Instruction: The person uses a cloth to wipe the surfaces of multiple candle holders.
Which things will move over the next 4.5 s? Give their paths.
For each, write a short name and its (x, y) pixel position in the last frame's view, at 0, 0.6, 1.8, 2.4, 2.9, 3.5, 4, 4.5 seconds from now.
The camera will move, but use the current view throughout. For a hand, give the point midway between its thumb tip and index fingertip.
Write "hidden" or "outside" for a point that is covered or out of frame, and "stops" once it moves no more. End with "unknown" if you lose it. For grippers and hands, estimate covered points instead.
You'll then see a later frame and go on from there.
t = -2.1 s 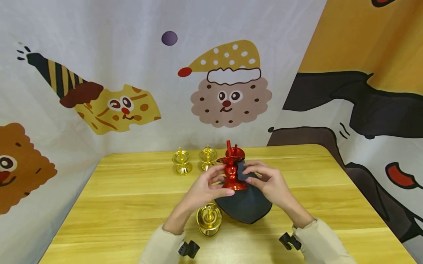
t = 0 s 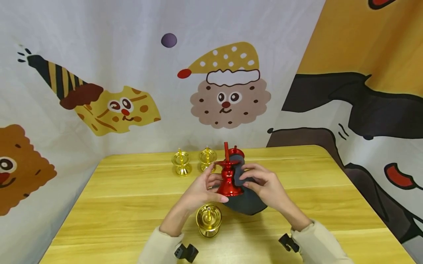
red candle holder: (228, 175) (225, 180) (210, 186) (212, 183) stops
dark gray cloth: (245, 191) (243, 190) (268, 198) (270, 200) (269, 202) stops
left hand: (223, 179) (219, 165) (205, 182) (194, 170) (192, 160) (207, 145) (222, 140) (229, 143)
right hand: (243, 183) (244, 186) (273, 183) (273, 185) (273, 187) (269, 189) stops

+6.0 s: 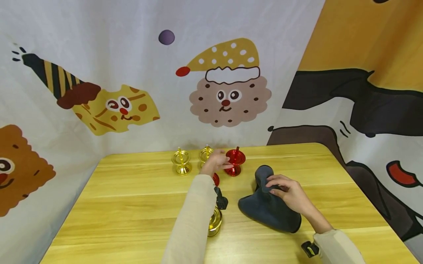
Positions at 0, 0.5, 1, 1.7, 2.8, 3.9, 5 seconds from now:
red candle holder: (234, 161) (230, 164) (240, 140) (231, 148) (232, 169) stops
dark gray cloth: (268, 203) (268, 203) (268, 201) (273, 177) (252, 186) (251, 190) (263, 188)
left hand: (228, 155) (230, 155) (237, 133) (225, 140) (232, 164) (233, 166) (229, 164)
right hand: (269, 190) (270, 190) (270, 186) (278, 164) (246, 170) (241, 171) (257, 164)

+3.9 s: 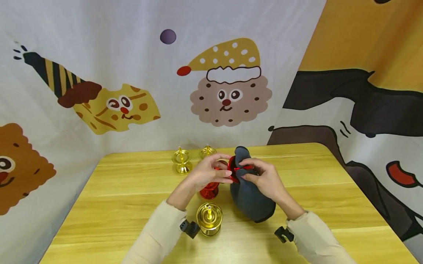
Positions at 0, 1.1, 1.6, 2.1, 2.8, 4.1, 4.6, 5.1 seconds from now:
dark gray cloth: (251, 190) (264, 187) (252, 188) (251, 190) (257, 191) (247, 187) (241, 195) (239, 196)
right hand: (242, 171) (258, 164) (243, 173) (241, 174) (251, 168) (246, 173) (244, 175) (243, 171)

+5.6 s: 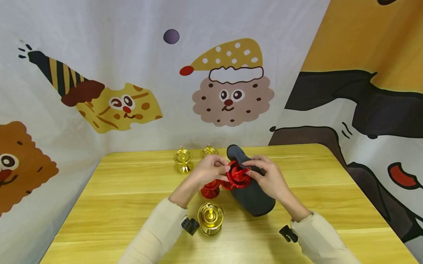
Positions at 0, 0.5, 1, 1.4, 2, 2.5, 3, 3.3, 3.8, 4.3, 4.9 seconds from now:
red candle holder: (235, 176) (235, 173) (234, 173) (233, 167) (232, 168) (226, 163) (230, 163) (232, 160) (236, 159) (235, 160) (234, 162)
dark gray cloth: (251, 188) (249, 188) (244, 193) (245, 192) (242, 195) (251, 175) (243, 187) (243, 187) (246, 188) (243, 192) (242, 188)
left hand: (231, 168) (233, 167) (233, 169) (230, 165) (229, 165) (219, 156) (225, 155) (225, 151) (233, 164) (234, 165) (233, 168)
right hand: (247, 169) (247, 170) (246, 173) (245, 169) (244, 171) (255, 164) (246, 173) (248, 170) (251, 164) (247, 165) (245, 168)

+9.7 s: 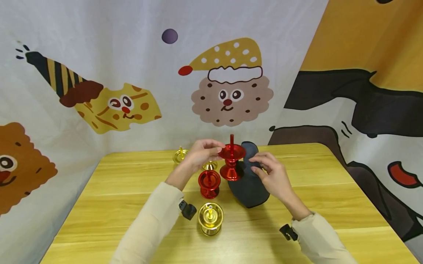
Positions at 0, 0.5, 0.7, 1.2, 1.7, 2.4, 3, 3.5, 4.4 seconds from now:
red candle holder: (232, 161) (233, 149) (232, 152) (232, 159) (231, 161) (231, 164) (232, 163) (233, 161) (234, 158)
dark gray cloth: (249, 180) (254, 185) (255, 188) (256, 191) stops
left hand: (224, 148) (226, 145) (226, 148) (227, 156) (226, 157) (227, 161) (227, 160) (229, 160) (223, 149)
right hand: (251, 166) (260, 168) (263, 170) (263, 174) stops

